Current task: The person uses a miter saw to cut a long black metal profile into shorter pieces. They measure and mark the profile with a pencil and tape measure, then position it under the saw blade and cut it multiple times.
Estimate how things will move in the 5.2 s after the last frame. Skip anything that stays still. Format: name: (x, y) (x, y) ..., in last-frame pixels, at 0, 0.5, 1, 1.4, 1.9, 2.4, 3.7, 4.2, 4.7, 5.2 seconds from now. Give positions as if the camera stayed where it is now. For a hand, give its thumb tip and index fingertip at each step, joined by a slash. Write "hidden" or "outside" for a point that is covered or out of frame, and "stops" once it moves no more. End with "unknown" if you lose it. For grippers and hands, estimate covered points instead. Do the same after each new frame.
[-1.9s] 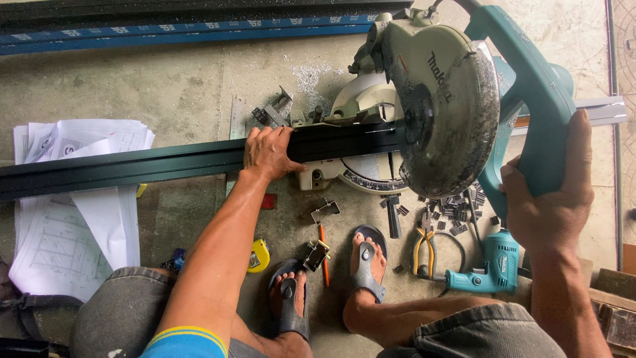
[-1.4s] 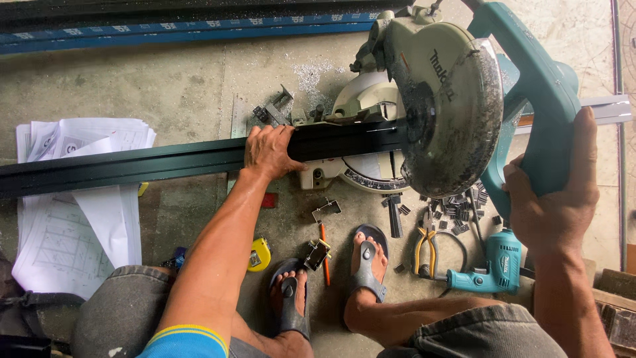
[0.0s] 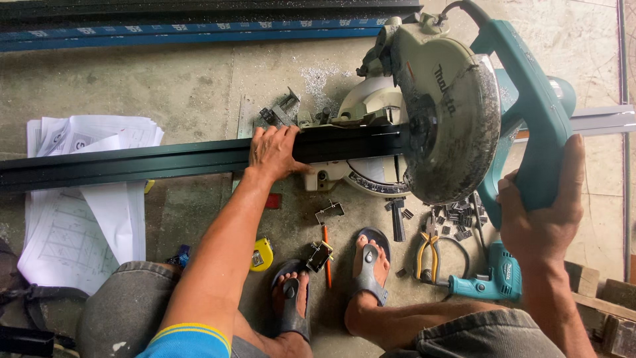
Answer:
left hand: (311, 171)/(295, 134) (289, 176)/(272, 139) (288, 176)/(272, 138) (288, 176)/(273, 137) (289, 175)/(273, 136) (289, 175)/(273, 136) (295, 175)/(278, 140) (299, 174)/(282, 136) (307, 174)/(289, 133) (311, 173)/(293, 134)

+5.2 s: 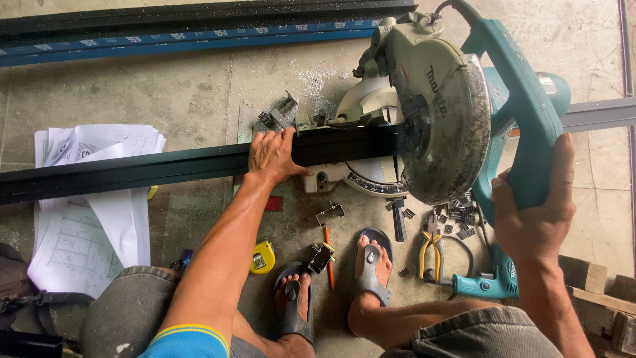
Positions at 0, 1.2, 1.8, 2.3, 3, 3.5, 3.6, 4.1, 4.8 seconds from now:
long black metal profile: (316, 148) (318, 154) (313, 171) (316, 164) (308, 166) (306, 167) (306, 168) (296, 168) (319, 183)
Makita miter saw: (444, 119) (460, 74) (450, 93) stops
small hollow metal profile offcut: (320, 259) (320, 259) (320, 259) (342, 233) (371, 160) (370, 161) (370, 161) (370, 161) (370, 190)
left hand: (310, 175)/(291, 136) (293, 185)/(277, 146) (261, 196)/(253, 163) (322, 232)/(330, 203) (372, 175)/(365, 129) (369, 174)/(365, 130) (368, 176)/(364, 131) (354, 182)/(350, 131) (317, 196)/(310, 166)
right hand: (502, 182)/(570, 140) (567, 66)/outside (352, 264)/(349, 235) (347, 254)/(344, 207) (379, 173)/(370, 137) (378, 174)/(370, 139) (378, 174)/(369, 139) (376, 178)/(373, 131) (365, 198)/(369, 164)

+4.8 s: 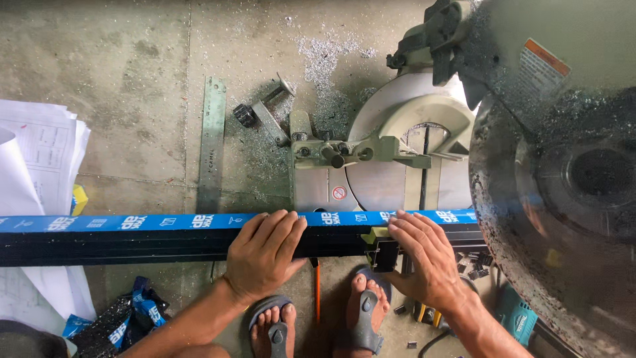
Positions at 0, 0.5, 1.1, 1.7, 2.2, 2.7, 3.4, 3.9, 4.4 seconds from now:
long black metal profile: (313, 235) (316, 235) (316, 235) (316, 236) (317, 236) (316, 235) (317, 234) (317, 235) (332, 217)
small hollow metal profile offcut: (383, 251) (382, 252) (382, 252) (383, 253) (383, 252) (382, 253) (382, 252) (382, 251) (339, 320)
left hand: (309, 252)/(303, 221) (312, 245)/(304, 223) (310, 241)/(304, 222) (310, 242)/(304, 223) (309, 240)/(304, 223) (312, 245)/(304, 223) (310, 244)/(303, 224) (311, 247)/(303, 223) (329, 237)/(326, 202)
right hand: (375, 267)/(389, 227) (370, 272)/(389, 231) (373, 269)/(389, 229) (373, 268)/(388, 229) (372, 270)/(388, 229) (375, 266)/(388, 229) (373, 267)/(387, 228) (374, 267)/(388, 227) (344, 341)/(342, 289)

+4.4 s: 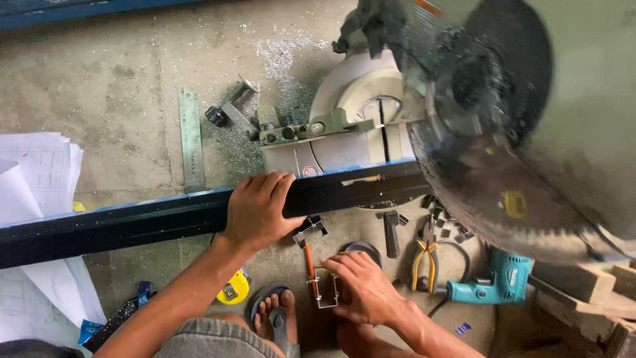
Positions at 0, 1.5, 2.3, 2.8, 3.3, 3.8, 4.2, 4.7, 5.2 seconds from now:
long black metal profile: (306, 196) (292, 160) stops
Makita miter saw: (489, 104) (470, 77) (452, 109) (452, 110) (453, 110) (453, 111) (453, 111) (449, 110) (443, 110)
left hand: (305, 213)/(293, 179) (293, 193)/(256, 140) stops
right hand: (334, 309)/(324, 261) outside (603, 275)/outside (590, 272)/outside (588, 272)/outside (585, 272)/outside (584, 273)/outside (585, 271)/outside (578, 272)/outside

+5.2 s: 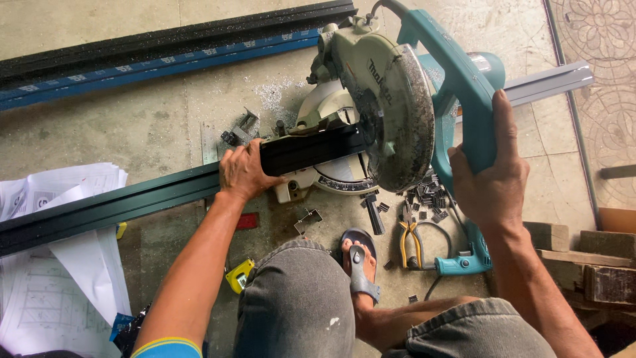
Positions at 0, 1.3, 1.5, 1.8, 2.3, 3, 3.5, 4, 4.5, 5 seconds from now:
long black metal profile: (286, 155) (288, 156) (288, 156) (287, 156) (287, 155) (287, 156) (286, 157) (280, 181) stops
Makita miter saw: (393, 112) (395, 115) (395, 115) (396, 115) (397, 115) (396, 116) (401, 96) (399, 89) (398, 82) (398, 82)
small hollow metal profile offcut: hidden hidden hidden hidden hidden hidden hidden (324, 270) (326, 262) (340, 173)
left hand: (290, 182)/(259, 146) (291, 178)/(258, 153) (290, 178)/(258, 153) (290, 178)/(258, 154) (290, 178)/(257, 153) (289, 179)/(258, 153) (285, 185)/(254, 155) (244, 215)/(212, 189) (290, 254)/(281, 228) (316, 200)/(299, 153)
right hand: (457, 152)/(502, 95) (455, 158)/(501, 104) (455, 157)/(501, 105) (454, 158)/(502, 107) (454, 159)/(502, 108) (454, 160)/(501, 109) (479, 111)/(529, 34) unknown

